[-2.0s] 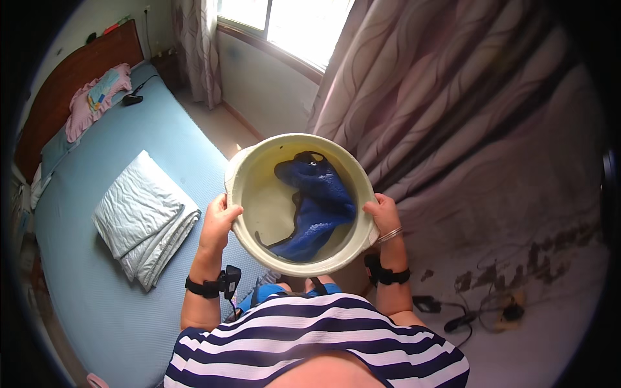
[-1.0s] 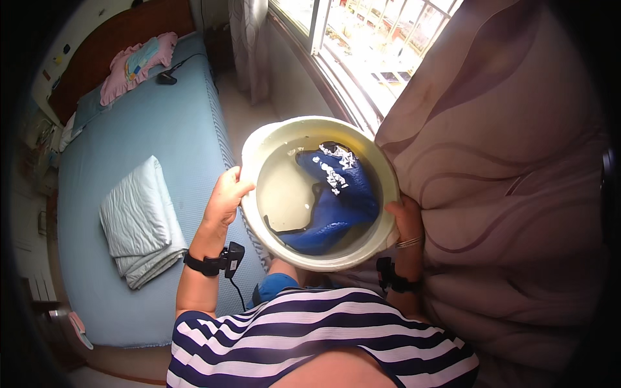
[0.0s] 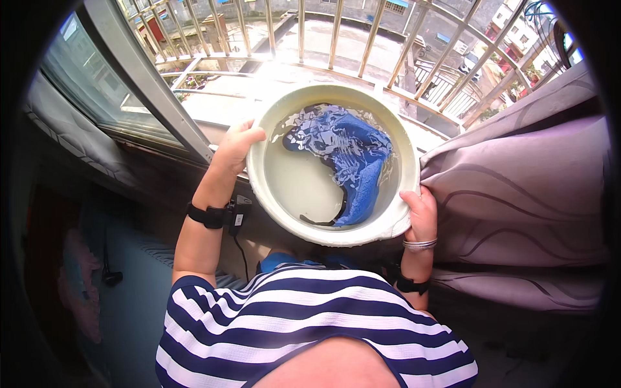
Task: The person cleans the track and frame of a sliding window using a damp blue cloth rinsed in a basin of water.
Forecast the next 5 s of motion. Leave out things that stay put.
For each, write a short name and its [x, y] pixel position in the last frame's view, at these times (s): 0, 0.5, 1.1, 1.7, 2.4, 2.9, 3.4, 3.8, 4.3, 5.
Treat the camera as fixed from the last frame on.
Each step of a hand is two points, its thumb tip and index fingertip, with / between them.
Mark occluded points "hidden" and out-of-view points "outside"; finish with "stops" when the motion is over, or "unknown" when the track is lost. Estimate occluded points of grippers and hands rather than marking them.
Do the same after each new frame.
pale green plastic basin: [333, 163] [345, 122] [366, 132] [369, 122] [372, 107] stops
blue and gray cloth: [347, 160] [347, 160] [347, 160] [347, 160] [347, 160] [382, 118] [386, 99] [355, 113] [346, 110] [345, 90]
left hand: [265, 135]/[275, 125] [295, 88]/[307, 85] [322, 100]/[331, 99] [323, 100]/[328, 101] [332, 95]/[326, 98] [323, 114]/[316, 110] [331, 119]/[326, 122] [343, 90]/[359, 108] [335, 92]/[347, 92] [351, 59]/[370, 73]
right hand: [402, 191]/[399, 179] [403, 169]/[404, 164] [405, 169]/[406, 171] [410, 150]/[414, 153] [417, 124]/[422, 128] [380, 134]/[386, 109] [395, 72]/[388, 67] [360, 77]/[358, 73] [362, 91]/[367, 103] [358, 61]/[364, 69]

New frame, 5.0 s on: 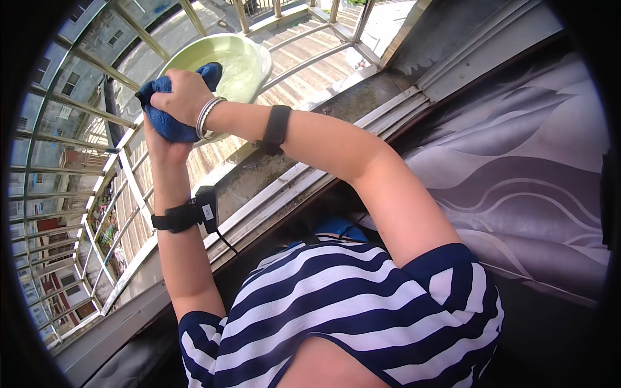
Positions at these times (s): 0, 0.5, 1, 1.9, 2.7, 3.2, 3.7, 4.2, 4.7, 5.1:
blue and gray cloth: [175, 109] [227, 91] [361, 88] [383, 104] [406, 96] [371, 90] [389, 114] [365, 125] [292, 161] [265, 162]
left hand: [147, 99]/[175, 83] [193, 77]/[224, 71] [361, 73]/[362, 77] [388, 93]/[372, 92] [387, 77]/[389, 84] [338, 67]/[352, 74] [366, 87]/[380, 93] [349, 98]/[357, 104] [280, 132]/[288, 135] [280, 121]/[253, 116]
right hand: [153, 97]/[166, 89] [212, 74]/[217, 70] [350, 57]/[347, 64] [385, 70]/[385, 67] [398, 71]/[396, 74] [364, 53]/[362, 52] [378, 89]/[378, 85] [354, 94]/[356, 97] [284, 121]/[286, 125] [259, 92]/[263, 94]

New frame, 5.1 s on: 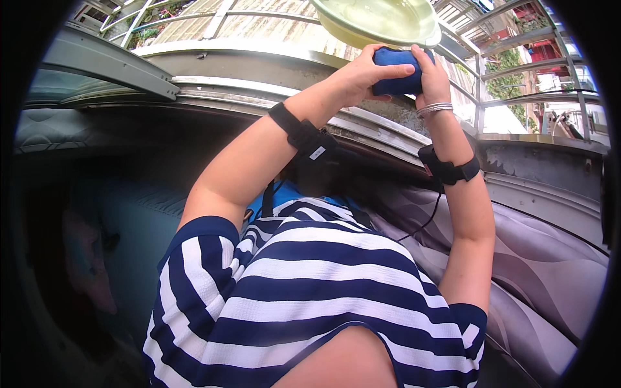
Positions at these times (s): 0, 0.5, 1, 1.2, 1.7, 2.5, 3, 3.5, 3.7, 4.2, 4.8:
blue and gray cloth: [397, 73] [415, 101] [410, 90] [417, 99] [441, 125] [463, 178] [449, 173] [435, 168] [439, 165] [434, 150] [440, 129]
thin metal stick: hidden hidden hidden hidden hidden hidden hidden hidden hidden [473, 152] [470, 191]
left hand: [412, 73]/[386, 52] [421, 129]/[422, 107] [418, 119]/[402, 95] [419, 121]/[400, 92] [434, 121]/[434, 104] [433, 139]/[417, 132] [405, 154]/[397, 144] [416, 179]/[444, 156] [412, 182]/[437, 166] [422, 152]/[420, 132] [426, 131]/[433, 110]
right hand: [415, 45]/[409, 50] [415, 84]/[417, 82] [417, 73]/[418, 78] [429, 78]/[423, 83] [492, 145]/[478, 138] [494, 193]/[492, 192] [464, 172]/[466, 176] [437, 160]/[440, 163] [477, 164]/[472, 165] [476, 161]/[473, 163] [477, 208]/[477, 209]

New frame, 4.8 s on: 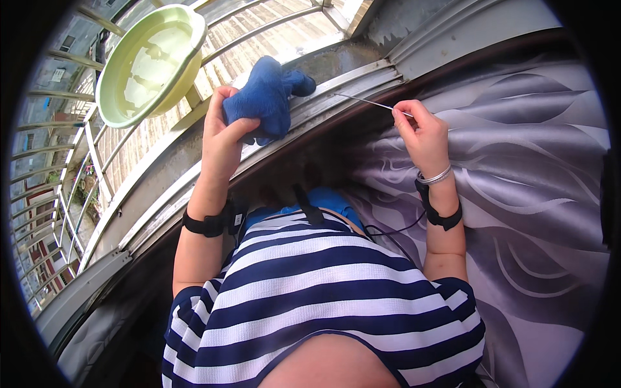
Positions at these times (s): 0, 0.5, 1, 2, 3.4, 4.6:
blue and gray cloth: [266, 99] [287, 114] [276, 114] [280, 120] [283, 127] [341, 97]
thin metal stick: [373, 103] [342, 73] [293, 119] hidden hidden hidden
left hand: [253, 119]/[240, 95] [278, 157]/[286, 139] [290, 156]/[264, 106] [270, 156]/[282, 138] [249, 167]/[254, 159] [310, 143]/[316, 130]
right hand: [397, 111]/[400, 111] [329, 80]/[331, 76] [282, 122]/[277, 116] [290, 106]/[290, 95] [302, 120]/[326, 108] [361, 77]/[390, 77]

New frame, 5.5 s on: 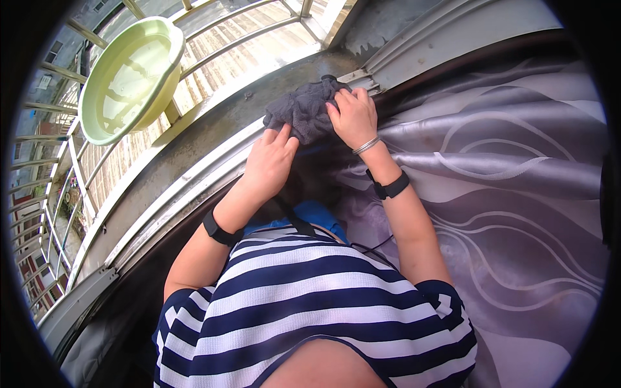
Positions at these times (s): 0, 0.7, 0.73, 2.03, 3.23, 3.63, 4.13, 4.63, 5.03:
blue and gray cloth: [307, 110] [315, 109] [313, 109] [203, 177] [199, 182] [191, 184] [153, 221] [139, 222] [158, 200]
left hand: [286, 157]/[292, 145] [285, 158]/[291, 147] [284, 159]/[289, 148] [191, 214]/[190, 207] [141, 250]/[134, 246] [123, 249]/[118, 249] [115, 250]/[112, 243] [110, 258]/[103, 252] [106, 249]/[100, 245]
right hand: [328, 105]/[338, 101] [340, 101]/[359, 102] [338, 102]/[357, 105] [212, 193]/[223, 192] [240, 173]/[211, 152] [209, 178]/[190, 209] [159, 222]/[144, 248] [141, 252]/[137, 259] [179, 218]/[171, 223]

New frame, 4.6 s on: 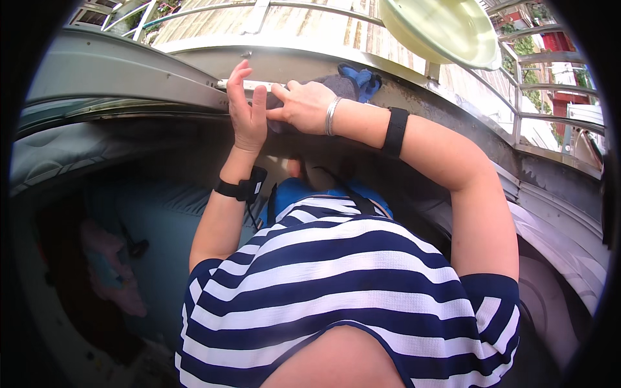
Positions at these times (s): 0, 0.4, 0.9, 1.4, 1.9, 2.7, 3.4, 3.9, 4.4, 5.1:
blue and gray cloth: [325, 95] [378, 108] [411, 118] [361, 103] [360, 81] [360, 98] [333, 78] [404, 111] [443, 127] [337, 7]
left hand: [262, 85]/[249, 70] [261, 71]/[250, 60] [268, 69]/[256, 63] [260, 68]/[251, 65] [253, 69]/[246, 66] [249, 73]/[241, 70] [256, 72]/[247, 69] [254, 72]/[244, 69] [260, 69]/[248, 65] [309, 29]/[333, 41]
right hand: [290, 118]/[269, 117] [380, 142]/[364, 135] [422, 153]/[400, 148] [336, 120]/[334, 111] [351, 65]/[346, 49] [353, 109]/[346, 101] [281, 92]/[283, 82] [408, 128]/[396, 110] [455, 147]/[441, 132] outside

